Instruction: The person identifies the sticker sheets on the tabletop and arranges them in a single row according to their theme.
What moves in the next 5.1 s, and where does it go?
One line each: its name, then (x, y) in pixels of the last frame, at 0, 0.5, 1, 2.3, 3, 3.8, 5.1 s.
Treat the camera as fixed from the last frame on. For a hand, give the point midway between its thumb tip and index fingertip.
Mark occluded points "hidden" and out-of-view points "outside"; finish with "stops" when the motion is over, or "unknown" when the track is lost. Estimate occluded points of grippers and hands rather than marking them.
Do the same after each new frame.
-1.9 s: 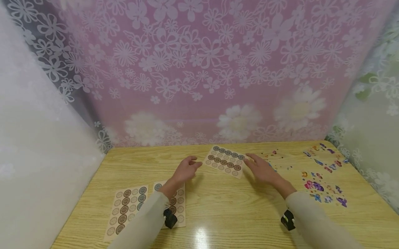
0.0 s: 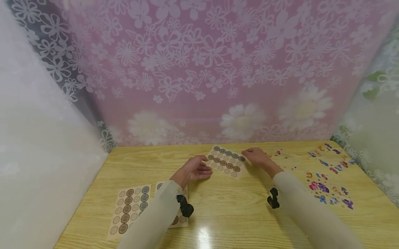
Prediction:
kraft sheet of round stickers: (226, 162) (226, 166) (226, 166) (227, 171) (228, 170) (227, 170) (227, 173)
left hand: (211, 161) (209, 162) (211, 163) (210, 164) (210, 166) (217, 170) (218, 168)
right hand: (246, 151) (249, 157) (246, 157) (243, 163) (244, 165) stops

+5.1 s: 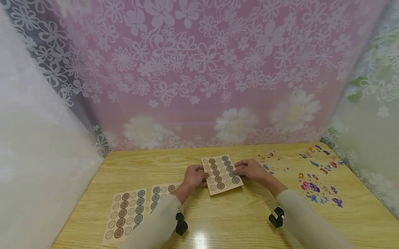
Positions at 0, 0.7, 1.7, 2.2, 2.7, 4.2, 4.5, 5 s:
kraft sheet of round stickers: (221, 174) (215, 181) (206, 201) (203, 203) stops
left hand: (213, 170) (203, 174) (198, 197) (195, 199) (195, 199) (193, 205) stops
right hand: (238, 168) (232, 178) (222, 198) (219, 201) (218, 202) (216, 205) stops

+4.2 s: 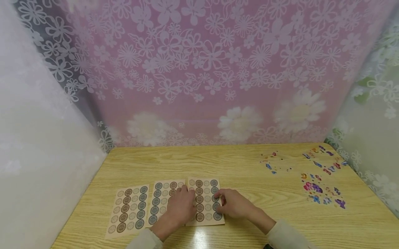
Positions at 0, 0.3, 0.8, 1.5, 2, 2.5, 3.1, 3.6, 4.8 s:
left hand: (195, 203) (195, 205) (196, 204) (196, 200) (196, 201) (196, 202) (196, 202) (196, 201) (219, 175)
right hand: (218, 203) (218, 204) (218, 205) (219, 204) (220, 204) (220, 204) (220, 204) (220, 203) (244, 173)

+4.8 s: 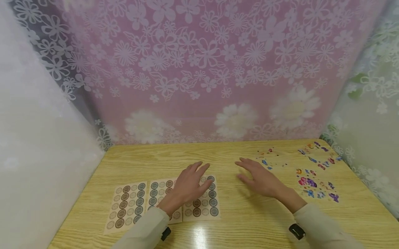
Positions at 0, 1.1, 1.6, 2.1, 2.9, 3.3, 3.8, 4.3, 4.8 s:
left hand: (215, 171) (237, 160) (245, 158) (250, 156) (260, 158) (259, 158) (257, 156) (259, 159) (258, 161)
right hand: (240, 169) (275, 156) (286, 151) (288, 151) (288, 155) (290, 154) (289, 154) (285, 154) (285, 157)

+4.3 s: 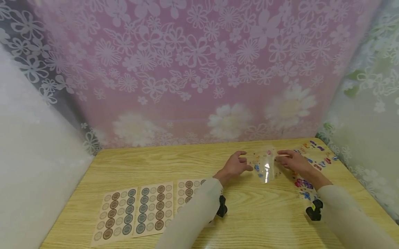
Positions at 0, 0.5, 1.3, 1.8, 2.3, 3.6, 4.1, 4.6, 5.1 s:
clear sheet with sparse small colorful stickers: (264, 165) (266, 167) (266, 169) (263, 170) (261, 173) (238, 195) (234, 201) (232, 203) (231, 203)
left hand: (254, 160) (253, 161) (257, 163) (260, 164) (255, 167) (232, 189) (227, 195) (223, 198) (223, 199)
right hand: (280, 154) (280, 156) (280, 161) (279, 162) (276, 165) (252, 188) (248, 193) (245, 195) (243, 195)

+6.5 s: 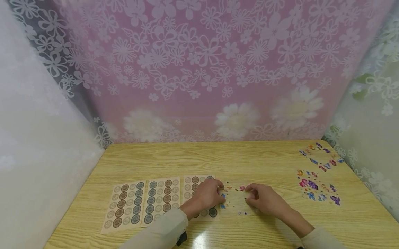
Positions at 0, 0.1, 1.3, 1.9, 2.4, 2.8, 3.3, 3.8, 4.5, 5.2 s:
left hand: (228, 193) (228, 193) (227, 194) (227, 194) (227, 183) (231, 176) (254, 176) (274, 176) (289, 178) (299, 178)
right hand: (249, 195) (250, 195) (251, 196) (251, 196) (253, 190) (260, 183) (285, 181) (316, 175) (340, 176) (340, 178)

